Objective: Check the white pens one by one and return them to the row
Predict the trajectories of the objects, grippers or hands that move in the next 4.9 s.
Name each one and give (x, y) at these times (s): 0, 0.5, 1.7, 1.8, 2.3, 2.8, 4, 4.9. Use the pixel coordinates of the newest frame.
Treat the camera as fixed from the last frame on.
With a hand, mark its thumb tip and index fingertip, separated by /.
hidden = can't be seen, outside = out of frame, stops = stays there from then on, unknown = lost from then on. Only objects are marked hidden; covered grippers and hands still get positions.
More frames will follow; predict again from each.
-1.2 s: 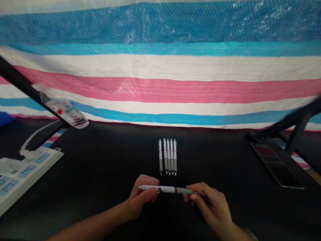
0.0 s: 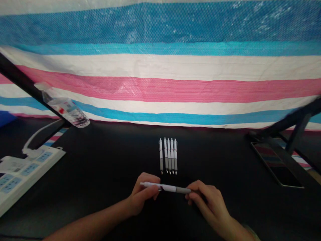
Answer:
white pen with grey grip: (168, 188) (167, 189) (160, 176) (160, 175) (160, 172) (160, 175) (158, 173) (159, 156)
left hand: (157, 186)/(152, 203) (160, 192)/(151, 199) (162, 166)/(158, 152) (162, 165)/(158, 151) (162, 163)/(157, 148) (161, 162)/(155, 149) (160, 162)/(153, 149) (161, 147)/(159, 143)
right hand: (188, 192)/(187, 196) (186, 187)/(189, 204) (178, 196)/(177, 204) (178, 194)/(177, 202) (194, 178)/(189, 179) (193, 178)/(189, 179) (186, 188)/(181, 190) (187, 180)/(183, 186)

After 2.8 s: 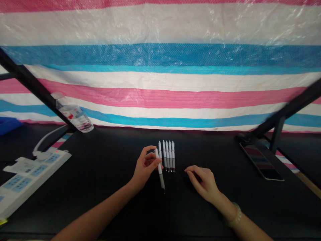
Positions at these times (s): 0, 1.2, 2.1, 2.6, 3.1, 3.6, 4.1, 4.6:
white pen with grey grip: (160, 171) (158, 169) (158, 156) (160, 155) (172, 153) stops
white pen with grey grip: (160, 153) (160, 153) (160, 153) (164, 155) (175, 153) (176, 150) stops
bunch of white pens: (169, 156) (169, 156) (169, 156) (170, 156) (181, 154) (182, 152) stops
left hand: (161, 159)/(155, 148) (159, 159)/(153, 149) (160, 147)/(158, 144) (163, 174)/(167, 159) (177, 172)/(180, 160) (176, 170)/(180, 158) (164, 152)/(164, 152) (163, 155)/(164, 155)
right hand: (188, 172)/(185, 174) (183, 181)/(179, 184) (183, 173)/(180, 180) (182, 175)/(173, 163) (189, 171)/(181, 159) (190, 169)/(182, 158) (177, 172)/(169, 167) (169, 175)/(167, 170)

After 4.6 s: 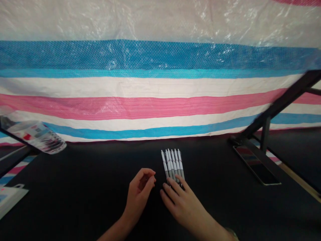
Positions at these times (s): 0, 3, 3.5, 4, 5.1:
white pen with grey grip: (165, 167) (163, 167) (174, 179) (161, 185) (166, 191)
right hand: (164, 200)/(161, 193) (165, 199)/(162, 199) (187, 206)/(176, 201) unknown

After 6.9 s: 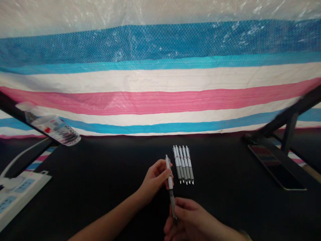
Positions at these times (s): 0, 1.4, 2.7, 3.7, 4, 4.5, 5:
left hand: (173, 169)/(172, 167) (173, 173)/(170, 171) (168, 170)/(167, 168) (169, 169)/(171, 163) (173, 173)/(170, 160) (171, 169)/(167, 158) (172, 168)/(167, 157)
right hand: (175, 206)/(171, 211) (175, 209)/(178, 210) (175, 201)/(173, 213) (176, 201)/(172, 213) (180, 208)/(165, 203) (180, 205)/(165, 204) (181, 211)/(164, 204)

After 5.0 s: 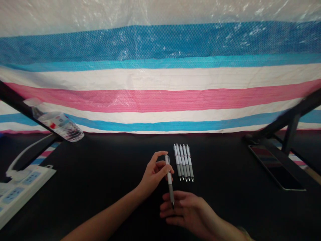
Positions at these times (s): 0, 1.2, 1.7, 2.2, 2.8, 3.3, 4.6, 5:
white pen with grey grip: (170, 181) (174, 164) stops
white pen with grey grip: (178, 163) (178, 163) (179, 166) (195, 164) (169, 178) (173, 180) (170, 181) (170, 181)
left hand: (172, 165)/(168, 155) (168, 174)/(177, 169) (171, 178)/(176, 175) (173, 180)/(181, 171) (165, 163)/(166, 159) (173, 172)/(174, 169) (170, 167)/(171, 165) (170, 167)/(171, 165)
right hand: (181, 205)/(164, 198) (179, 185)/(177, 186) (183, 185)/(178, 187) (206, 180)/(209, 178) (177, 195)/(165, 203) (178, 198)/(179, 211) (173, 203)/(165, 206) (174, 197)/(168, 204)

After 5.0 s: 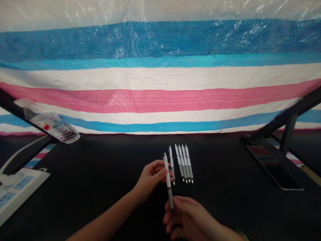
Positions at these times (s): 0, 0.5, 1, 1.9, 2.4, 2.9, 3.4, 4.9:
left hand: (168, 169)/(169, 167) (169, 169)/(169, 166) (165, 164)/(165, 161) (170, 170)/(168, 169) (167, 169)/(166, 167) (167, 170)/(167, 167) (168, 171)/(167, 168) (170, 171)/(166, 157)
right hand: (173, 200)/(167, 207) (173, 201)/(168, 206) (170, 219)/(172, 216) (172, 215)/(174, 213) (173, 202)/(170, 208) (174, 200)/(171, 209) (172, 204)/(169, 211) (178, 192)/(162, 205)

